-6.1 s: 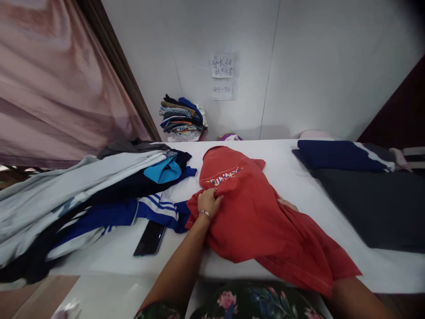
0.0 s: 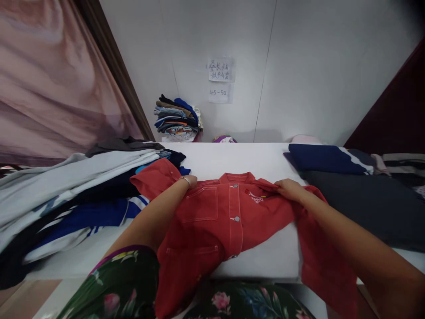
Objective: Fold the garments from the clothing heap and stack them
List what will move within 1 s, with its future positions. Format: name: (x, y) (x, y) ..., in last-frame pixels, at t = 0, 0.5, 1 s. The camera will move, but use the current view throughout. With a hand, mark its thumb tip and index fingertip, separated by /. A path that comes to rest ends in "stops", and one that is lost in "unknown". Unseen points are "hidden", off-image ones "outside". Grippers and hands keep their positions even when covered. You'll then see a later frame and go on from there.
red button-up jacket: (234, 220) (235, 216) (237, 166)
left hand: (198, 189)/(196, 185) (197, 162)/(194, 163) unknown
right hand: (274, 189)/(274, 191) (287, 180)/(287, 182) (312, 119)/(316, 124)

